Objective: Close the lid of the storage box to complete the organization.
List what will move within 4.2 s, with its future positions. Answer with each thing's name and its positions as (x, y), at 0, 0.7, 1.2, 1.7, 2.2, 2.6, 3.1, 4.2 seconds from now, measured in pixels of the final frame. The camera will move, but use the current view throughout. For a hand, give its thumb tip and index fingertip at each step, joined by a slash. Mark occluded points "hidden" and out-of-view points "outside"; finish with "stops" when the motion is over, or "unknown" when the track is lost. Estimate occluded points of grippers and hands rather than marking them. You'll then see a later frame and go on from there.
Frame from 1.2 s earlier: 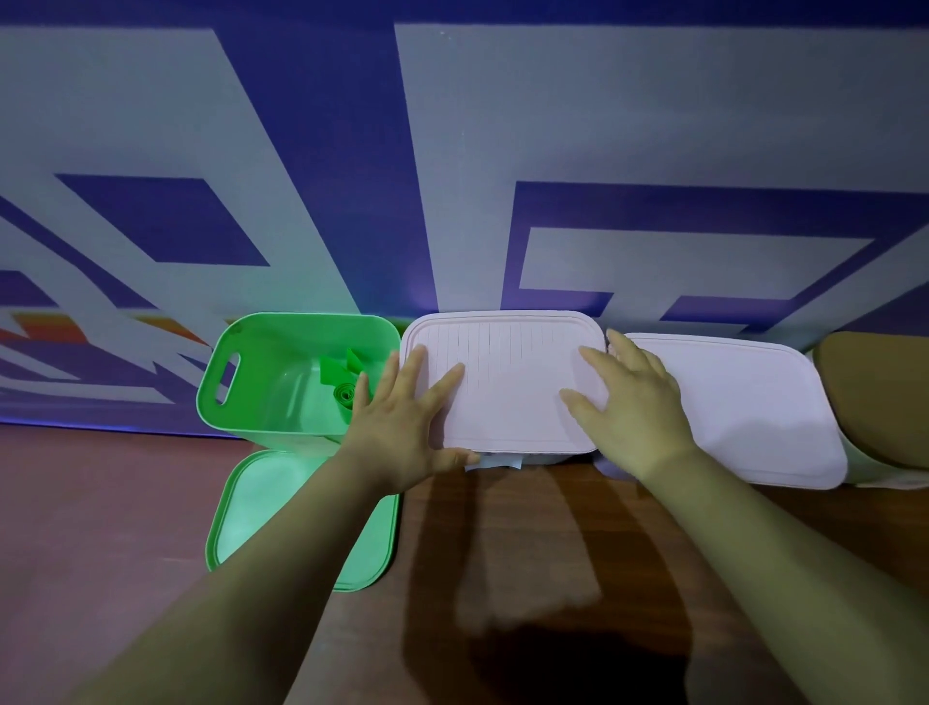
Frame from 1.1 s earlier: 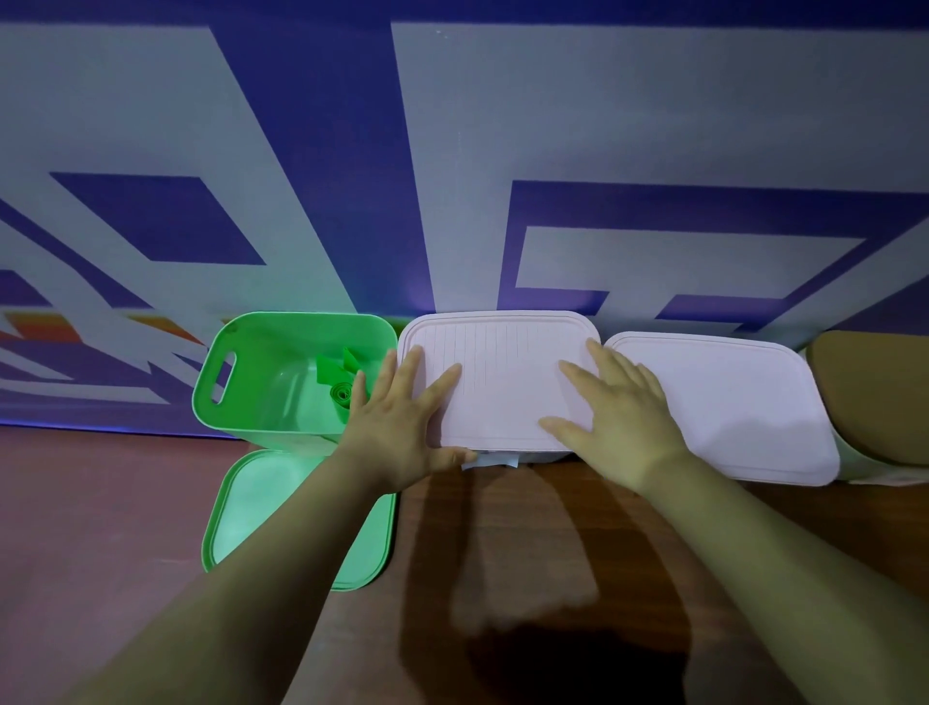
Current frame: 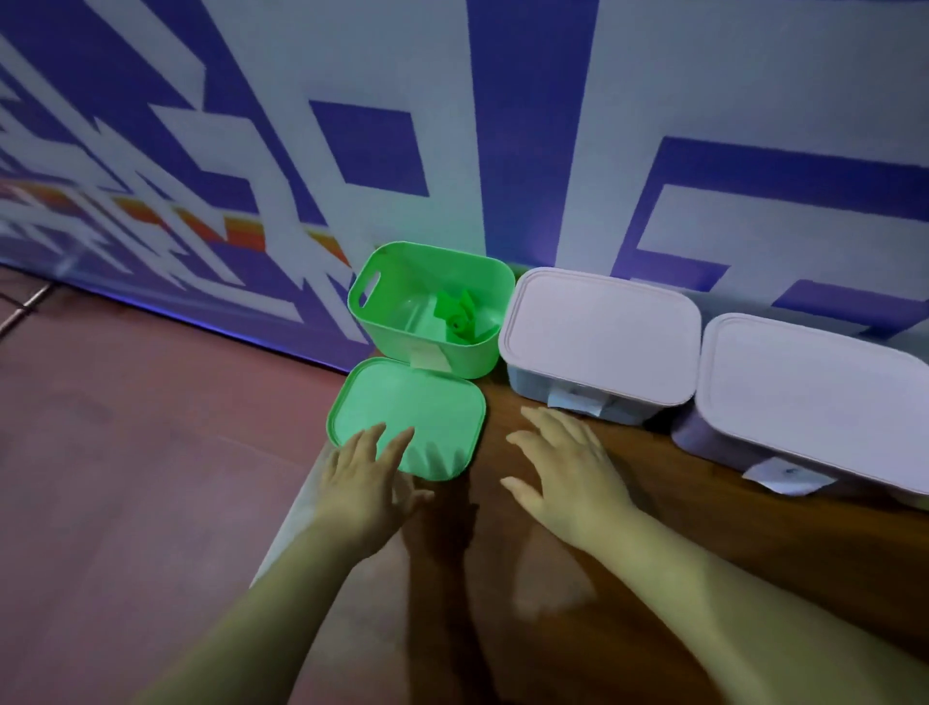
green plastic lid: (406, 417) (394, 416) (374, 380) (399, 317) (412, 284) (405, 274) (403, 272) (495, 327)
left hand: (429, 489)/(405, 422) (351, 464)/(356, 446) (329, 389)/(325, 380) (369, 282)/(362, 240) (384, 335)/(389, 270) (394, 334)/(392, 278) (395, 331)/(392, 276) (753, 632)/(752, 535)
right hand: (509, 483)/(515, 442) (436, 513)/(438, 493) (422, 399)/(430, 395) (481, 266)/(477, 264) (481, 261)/(498, 254) (442, 333)/(472, 277) (451, 337)/(472, 286) (877, 701)/outside

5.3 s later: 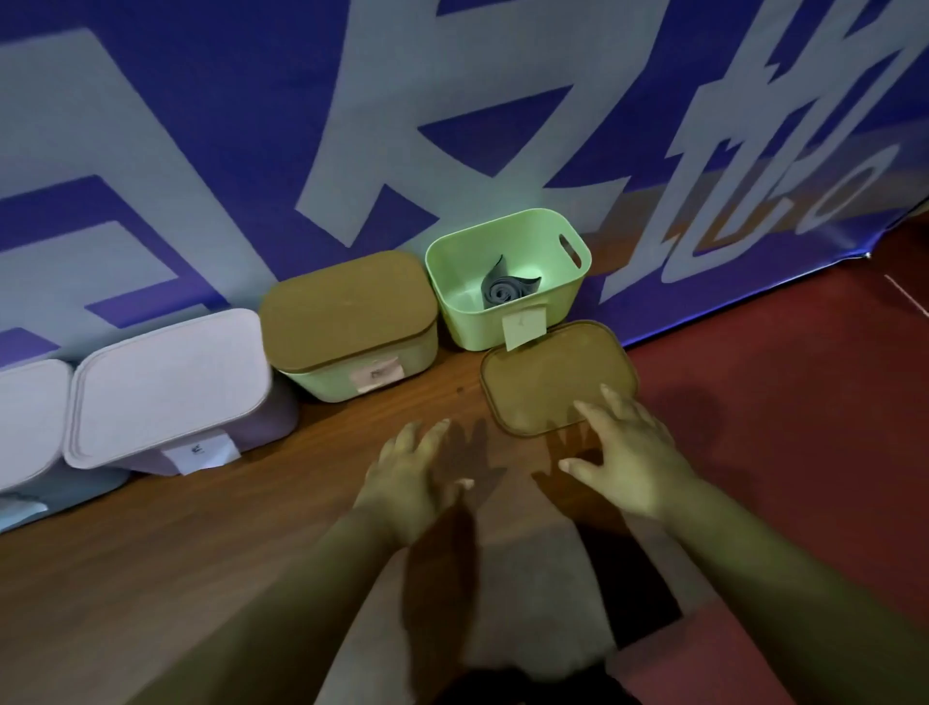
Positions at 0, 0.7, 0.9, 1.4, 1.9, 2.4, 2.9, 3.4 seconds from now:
brown box lid: (557, 378) (558, 381) (563, 386) (540, 352) (534, 264) (511, 257) (508, 264) (506, 268)
left hand: (470, 480)/(443, 416) (551, 433)/(522, 396) (527, 423)/(516, 397) (462, 342)/(461, 338) (509, 251)/(453, 211) (523, 296)/(486, 240) (518, 294)/(479, 244) (519, 290)/(476, 247)
right hand: (562, 459)/(579, 396) (622, 416)/(614, 369) (646, 398)/(630, 362) (610, 306)/(624, 262) (614, 222)/(622, 198) (557, 238)/(565, 195) (547, 247)/(557, 208) (546, 252)/(562, 213)

